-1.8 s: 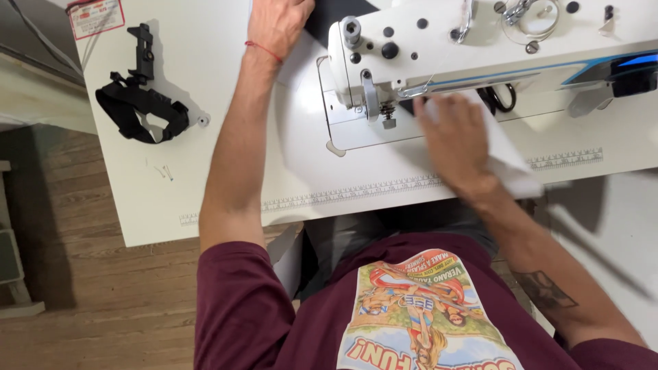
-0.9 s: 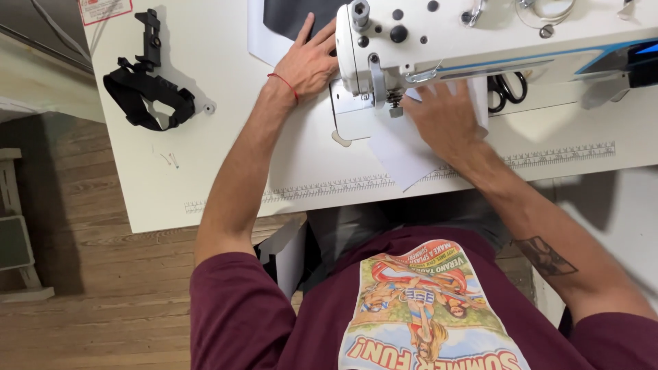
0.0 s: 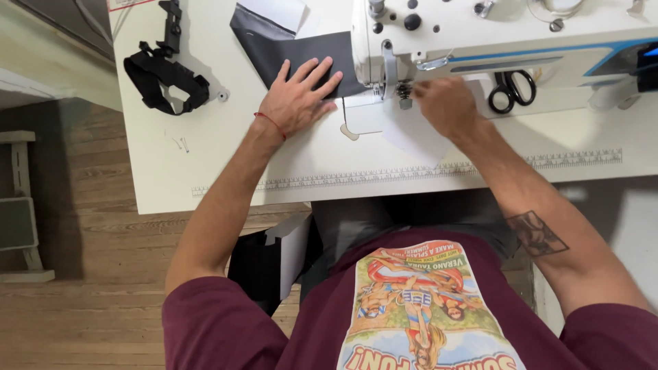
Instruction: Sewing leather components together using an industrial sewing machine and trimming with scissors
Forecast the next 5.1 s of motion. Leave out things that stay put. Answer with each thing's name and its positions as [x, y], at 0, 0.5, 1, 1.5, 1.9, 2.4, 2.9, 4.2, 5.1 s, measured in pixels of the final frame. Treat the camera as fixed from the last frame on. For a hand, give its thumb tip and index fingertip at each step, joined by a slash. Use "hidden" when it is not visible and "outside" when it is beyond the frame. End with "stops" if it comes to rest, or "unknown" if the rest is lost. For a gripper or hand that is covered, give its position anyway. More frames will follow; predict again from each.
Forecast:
black and white leather strip: [360, 74] [375, 129] [380, 146] [381, 168] [388, 159] [382, 154] [381, 148] [379, 141] [374, 125]
left hand: [336, 106]/[341, 75] [351, 147]/[330, 134] [369, 154]/[361, 122] [393, 146]/[383, 138] [403, 134]/[406, 125] [390, 143]/[391, 135] [373, 168]/[386, 146] [380, 167]/[392, 136] [380, 150]/[384, 112]
right hand: [415, 88]/[416, 93] [394, 164]/[387, 159] [477, 142]/[465, 138] [399, 184]/[397, 151] [388, 188]/[392, 155] [384, 192]/[385, 152] [380, 178]/[382, 167] [382, 202]/[384, 168] [390, 166]/[391, 133]

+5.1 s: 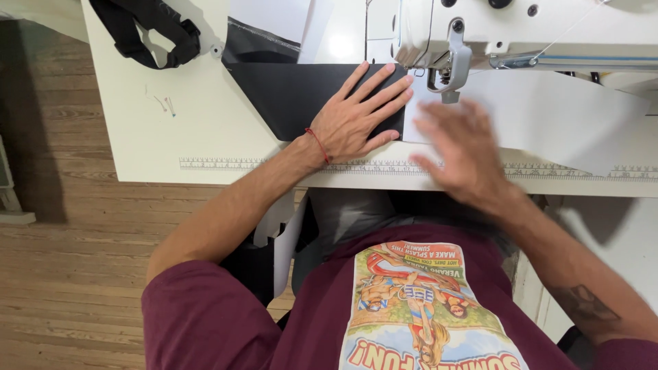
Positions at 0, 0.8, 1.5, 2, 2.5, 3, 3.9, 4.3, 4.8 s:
right hand: [410, 155]/[417, 116] [397, 108]/[409, 77] [407, 134]/[405, 104] [413, 136]/[410, 93] [410, 140]/[410, 92] [465, 65]/[466, 78] [608, 138]/[639, 110] [606, 146]/[640, 111] [453, 148]/[461, 122]

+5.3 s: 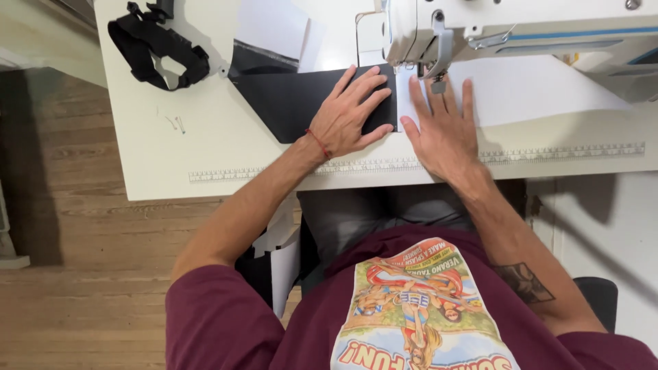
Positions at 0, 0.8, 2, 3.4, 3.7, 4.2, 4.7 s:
black and white leather strip: [392, 99] [391, 88] [391, 72] [386, 48] stops
left hand: [395, 127]/[392, 89] [392, 112]/[386, 81] [394, 88]/[390, 52] [395, 68]/[399, 38] [395, 67]/[389, 49] [393, 63]/[392, 41] [394, 64]/[392, 42]
right hand: [403, 119]/[414, 79] [411, 119]/[395, 94] [407, 115]/[399, 94] [432, 118]/[435, 96] [589, 99]/[627, 82] [590, 101]/[637, 77] [582, 101]/[611, 84]

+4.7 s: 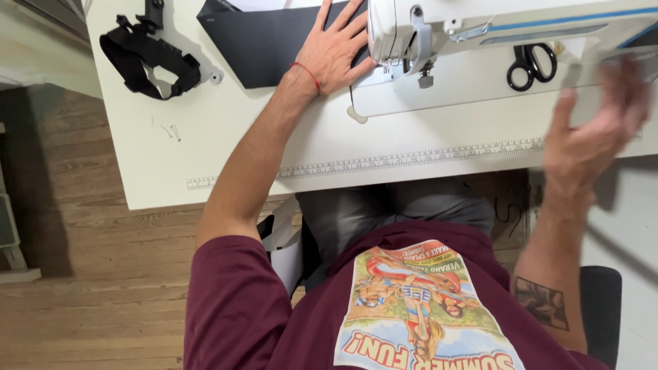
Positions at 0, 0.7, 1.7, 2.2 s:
black and white leather strip: [366, 43] [346, 34] [269, 23] [252, 40]
black-handled scissors: [529, 61] [521, 63] [342, 139] [336, 113]
left hand: [376, 58]/[373, 36] outside outside/[216, 9] [227, 9]/[217, 17]
right hand: [563, 83]/[592, 64] [523, 85]/[540, 68] [359, 154]/[323, 158] [333, 138]/[325, 140]

